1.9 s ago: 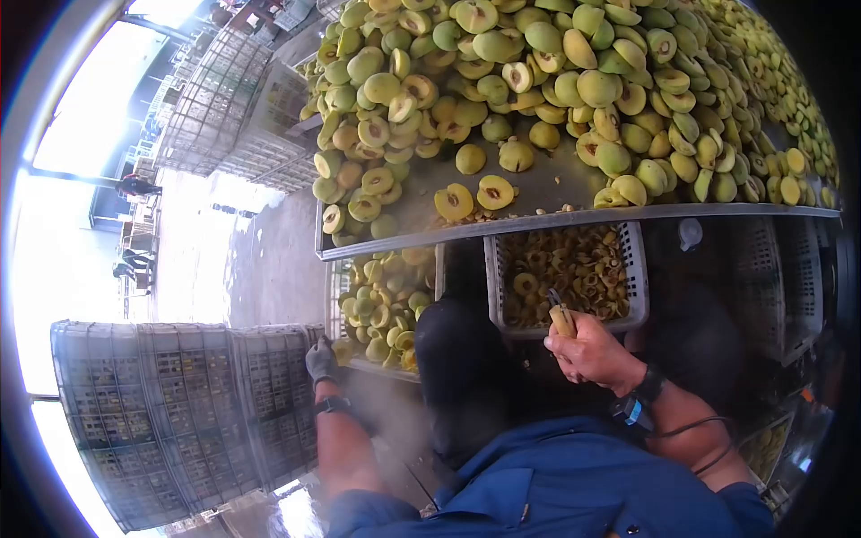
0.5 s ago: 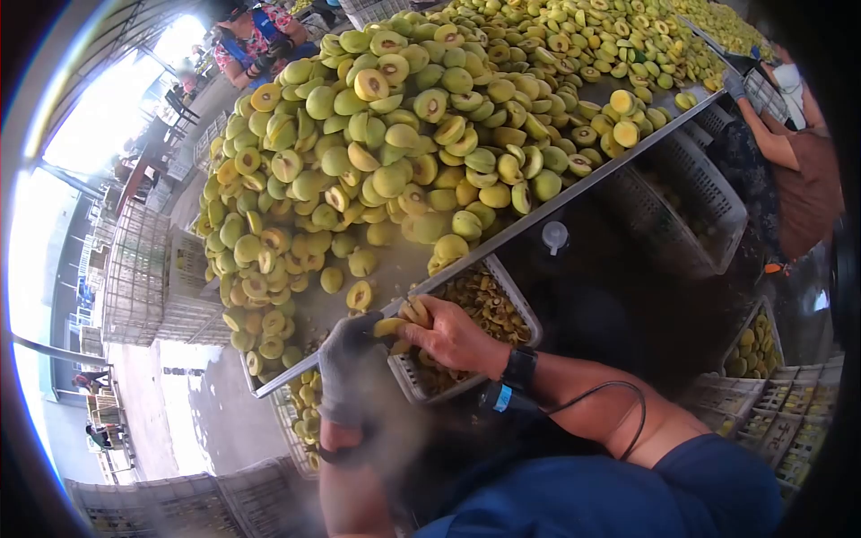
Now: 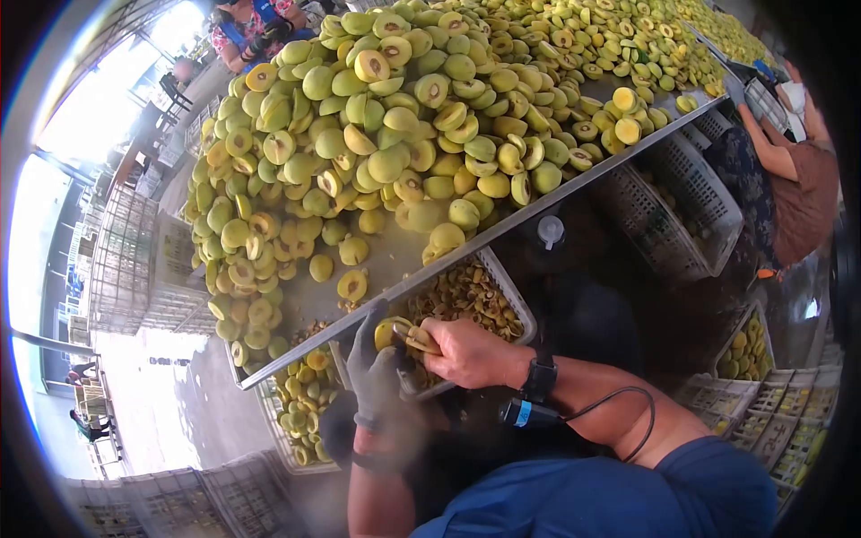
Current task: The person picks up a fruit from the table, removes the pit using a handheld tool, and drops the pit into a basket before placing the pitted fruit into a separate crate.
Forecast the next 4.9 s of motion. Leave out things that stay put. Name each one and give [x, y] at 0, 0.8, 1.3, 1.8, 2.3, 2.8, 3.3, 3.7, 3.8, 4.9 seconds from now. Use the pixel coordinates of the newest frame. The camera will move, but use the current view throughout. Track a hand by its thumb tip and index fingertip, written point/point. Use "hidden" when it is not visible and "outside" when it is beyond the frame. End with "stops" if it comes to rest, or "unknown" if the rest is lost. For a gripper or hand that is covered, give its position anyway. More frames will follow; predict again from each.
wooden-handled pitting tool: [418, 338] [415, 352] [412, 376] [420, 370] [431, 370] [419, 370] [416, 331] [418, 335] [418, 330] hidden
yellow-green peach half: [390, 334] [397, 348] [395, 365] [350, 367] [295, 460] hidden hidden hidden hidden hidden
yellow-green peach half: [352, 285] [352, 285] [352, 285] [352, 285] [352, 285] [352, 285] [366, 295] [396, 319] [398, 319] hidden
left hand: [392, 347]/[378, 305] [398, 360]/[392, 326] [369, 359]/[379, 344] [323, 356]/[334, 342] [271, 456]/[276, 454] [289, 313]/[279, 302] [367, 303]/[361, 277] [399, 326]/[389, 304] [401, 326]/[392, 305] unknown
right hand: [422, 357]/[432, 348] [433, 371]/[433, 356] [424, 406]/[429, 409] [429, 394]/[433, 395] [434, 387]/[444, 375] [423, 386]/[434, 373] [413, 350]/[421, 337] [420, 358]/[427, 341] [427, 354]/[435, 336] unknown

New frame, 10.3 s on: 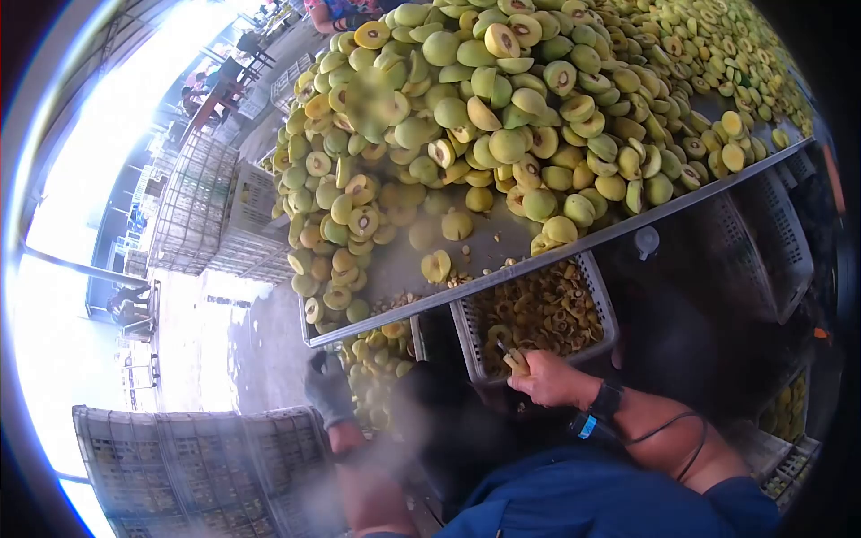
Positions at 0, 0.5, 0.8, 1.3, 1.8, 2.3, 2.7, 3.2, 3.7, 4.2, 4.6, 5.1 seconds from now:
wooden-handled pitting tool: [515, 360] [502, 355] [514, 316] [524, 335] [509, 348] [505, 357] [511, 356] [518, 348] [514, 356] [518, 377] [505, 396] [521, 358]
yellow-green peach half: hidden [365, 292] [474, 319] [500, 324] [497, 336] [490, 341] [501, 332] [508, 332] [505, 335] [519, 353] [511, 373] [344, 392]
left hand: [329, 356]/[323, 353] [366, 296]/[357, 277] [477, 338]/[462, 295] [500, 341]/[494, 294] [487, 350]/[495, 308] [472, 334]/[483, 324] [483, 322]/[498, 320] [489, 326]/[502, 317] [491, 325]/[497, 312] [510, 334]/[523, 333] [509, 356]/[529, 356] [327, 386]/[335, 380]
right hand: [511, 380]/[520, 378] [498, 373]/[504, 364] [502, 333]/[504, 325] [527, 354]/[534, 343] [507, 370]/[514, 355] [504, 386]/[502, 381] [515, 387]/[510, 384] [518, 374]/[519, 366] [508, 380]/[501, 372] [507, 403]/[522, 407] [500, 422]/[514, 427] [518, 380]/[526, 381]

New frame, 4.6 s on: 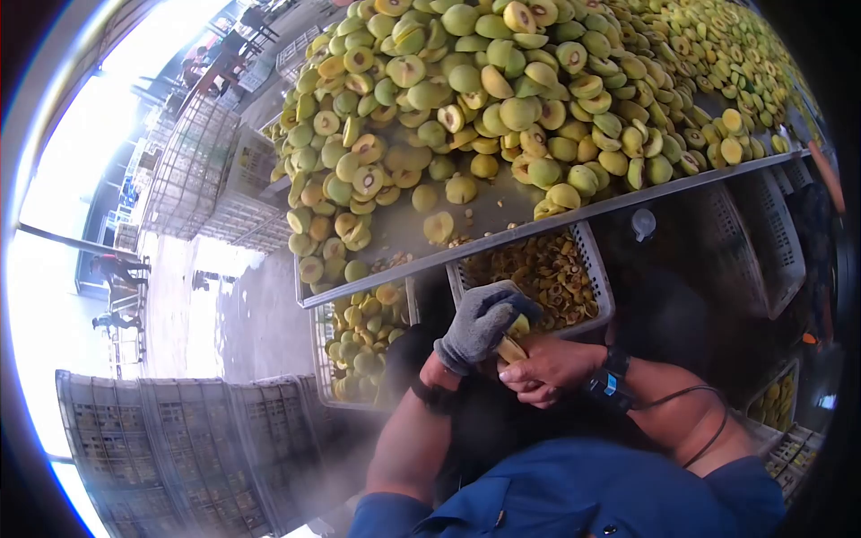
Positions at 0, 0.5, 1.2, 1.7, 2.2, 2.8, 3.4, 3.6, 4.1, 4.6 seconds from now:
wooden-handled pitting tool: [510, 350] [520, 322] [510, 327] [506, 315] [511, 299] [508, 315] [512, 316] [524, 306] [516, 301] [522, 282]
yellow-green peach half: [517, 325] [336, 354] hidden hidden hidden hidden hidden hidden hidden hidden
yellow-green peach half: [439, 227] [439, 227] [439, 227] [442, 226] [489, 280] [491, 293] [458, 284] [376, 309] hidden hidden
yellow-green peach half: [425, 198] [425, 198] [425, 198] [425, 198] [425, 198] [425, 198] [425, 198] [425, 198] [448, 224] [481, 263]
left hand: [515, 307]/[534, 310] [320, 346]/[328, 341] [282, 340]/[278, 334] [445, 225]/[438, 211] [487, 293]/[483, 272] [492, 287]/[486, 271] [452, 277]/[450, 258] [375, 306]/[372, 287] [437, 199]/[432, 173] [474, 253]/[485, 235]
right hand: [505, 376]/[518, 383] [516, 344]/[525, 346] [506, 344]/[518, 339] [506, 327]/[513, 322] [511, 320]/[516, 308] [505, 339]/[504, 346] [510, 332]/[515, 334] [524, 324]/[529, 320] [519, 315]/[523, 314] [518, 301]/[519, 291]

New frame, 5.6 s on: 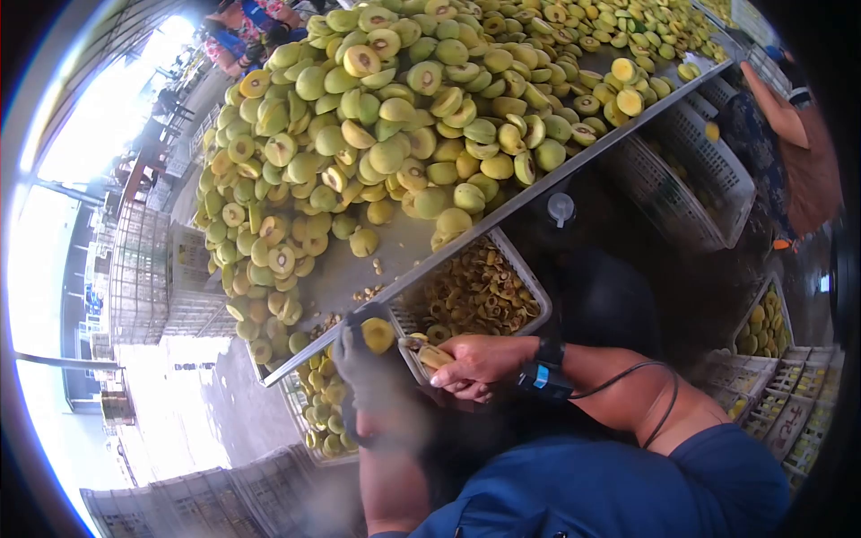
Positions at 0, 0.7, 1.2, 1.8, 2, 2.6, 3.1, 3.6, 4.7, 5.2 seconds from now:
wooden-handled pitting tool: [433, 355] [436, 339] [431, 308] [432, 324] [428, 320] [430, 357] [440, 341] [428, 343] [430, 350] [430, 353]
yellow-green peach half: [363, 242] [363, 241] [386, 291] [407, 314] [410, 314] [400, 325] hidden hidden hidden hidden
yellow-green peach half: hidden hidden hidden hidden hidden hidden [298, 343] hidden [412, 332] [413, 336]
left hand: [356, 323]/[363, 311] [360, 250]/[342, 228] [371, 292]/[379, 265] [419, 316]/[408, 292] [412, 312]/[407, 294] [396, 315]/[403, 306] [294, 394]/[291, 394] [302, 320]/[298, 319] [397, 329]/[403, 316] [393, 325]/[403, 318]
right hand: [436, 382]/[448, 385] [436, 356]/[441, 349] [426, 331]/[427, 324] [433, 346]/[433, 337] [432, 343]/[437, 336] [434, 386]/[448, 387] [439, 364]/[451, 370] [425, 361]/[431, 357] [426, 376]/[422, 369] [430, 377]/[431, 382]

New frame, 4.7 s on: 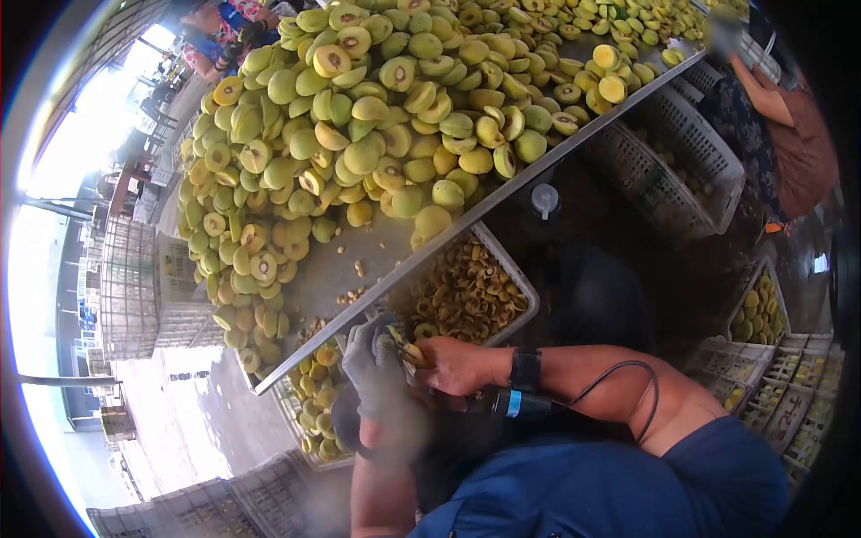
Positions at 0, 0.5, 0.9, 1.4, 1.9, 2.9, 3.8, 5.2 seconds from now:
wooden-handled pitting tool: [413, 354] [414, 356] [419, 365] [415, 372] [414, 382] [424, 353] [391, 355] [437, 338]
yellow-green peach half: [394, 336] [396, 340] [406, 345] [403, 354] [404, 360] hidden hidden hidden
left hand: [379, 333]/[385, 320] [375, 329]/[385, 321] [389, 328]/[402, 327] [380, 340]/[398, 335] [379, 339]/[398, 338] [301, 429]/[302, 428] [277, 350]/[270, 334] [264, 383]/[268, 379]
right hand: [410, 381]/[406, 373] [415, 381]/[416, 386] [419, 391]/[435, 395] [425, 401]/[429, 405] [414, 405]/[424, 407] [424, 372]/[438, 373] [391, 371]/[396, 361] [433, 362]/[443, 367]

